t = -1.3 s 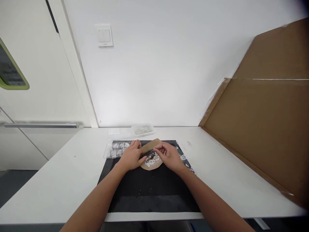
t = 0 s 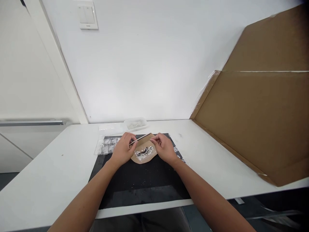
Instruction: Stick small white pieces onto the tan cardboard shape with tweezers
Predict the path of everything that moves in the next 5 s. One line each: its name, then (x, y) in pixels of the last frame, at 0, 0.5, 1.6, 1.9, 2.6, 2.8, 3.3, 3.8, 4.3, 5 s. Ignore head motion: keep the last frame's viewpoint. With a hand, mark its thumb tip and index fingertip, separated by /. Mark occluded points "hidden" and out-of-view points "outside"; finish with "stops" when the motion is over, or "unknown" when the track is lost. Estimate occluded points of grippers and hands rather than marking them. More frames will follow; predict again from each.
black nail file: (140, 139) (146, 142) (144, 143) (143, 142) (143, 142) (143, 142) (145, 142) stops
left hand: (136, 142)/(136, 142) (144, 145)/(146, 140) (143, 144)/(145, 148) (142, 145)/(143, 150) (142, 145)/(143, 151) (142, 146)/(143, 152) (143, 146)/(143, 154) (142, 145)/(143, 153) (142, 145)/(143, 153) (141, 145)/(145, 143)

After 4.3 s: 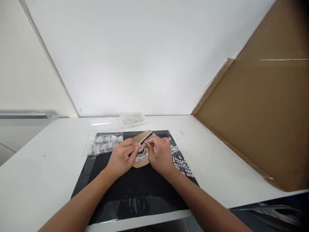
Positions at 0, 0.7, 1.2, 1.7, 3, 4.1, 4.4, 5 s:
black nail file: (143, 140) (143, 140) (144, 140) (142, 142) (148, 142) (136, 137) (137, 138) (143, 140)
left hand: (140, 146)/(140, 155) (138, 146)/(143, 143) (138, 148)/(142, 144) (138, 148)/(142, 144) (141, 150)/(144, 149) (137, 145)/(131, 136) (138, 145)/(133, 139) (142, 146)/(143, 145)
right hand: (148, 139)/(150, 145) (153, 136)/(153, 139) (150, 139)/(151, 143) (148, 141)/(149, 145) (157, 134)/(158, 137) (153, 136)/(154, 140) stops

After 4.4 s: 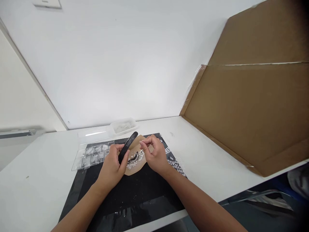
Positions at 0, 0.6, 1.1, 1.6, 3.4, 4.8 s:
black nail file: (127, 146) (133, 147) (133, 149) (132, 150) hidden hidden
left hand: (128, 153)/(124, 146) (132, 153)/(134, 152) (133, 155)/(138, 152) (132, 155)/(136, 157) unknown
right hand: (142, 142)/(143, 145) (141, 144)/(142, 146) (138, 147)/(141, 150) (145, 139)/(148, 139) (100, 153)/(94, 152) (110, 152)/(105, 154)

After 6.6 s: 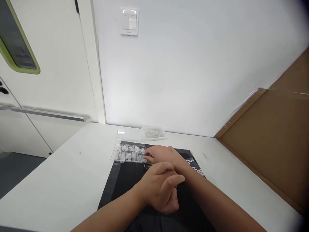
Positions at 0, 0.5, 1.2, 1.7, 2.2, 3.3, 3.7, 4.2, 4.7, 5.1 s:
left hand: (172, 190)/(186, 181) (186, 207)/(190, 194) (184, 204)/(188, 192) (173, 185)/(182, 181) (168, 168)/(172, 164) (172, 164)/(171, 166) (170, 160)/(168, 164) (171, 162)/(170, 165) (170, 162)/(169, 160) (170, 162)/(170, 160)
right hand: (146, 157)/(150, 160) (143, 160)/(148, 161) (143, 160)/(146, 158) (151, 148)/(150, 146) (174, 162)/(176, 166) (178, 162)/(174, 166) (178, 161)/(172, 157) (177, 165)/(174, 163) stops

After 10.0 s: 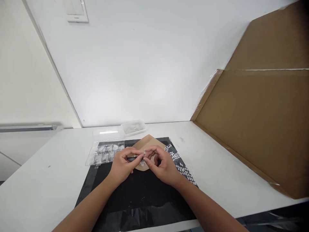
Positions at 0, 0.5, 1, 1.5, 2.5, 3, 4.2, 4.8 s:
left hand: (142, 155)/(142, 154) (118, 147)/(120, 147) (122, 154)/(123, 155) (105, 146)/(113, 135) (114, 146)/(116, 145) (115, 147)/(116, 146) stops
right hand: (145, 158)/(145, 152) (149, 156)/(151, 145) (150, 154)/(151, 145) (158, 145)/(151, 143) (155, 149)/(154, 141) (153, 150)/(153, 142) (153, 150)/(152, 143) (158, 146)/(160, 137)

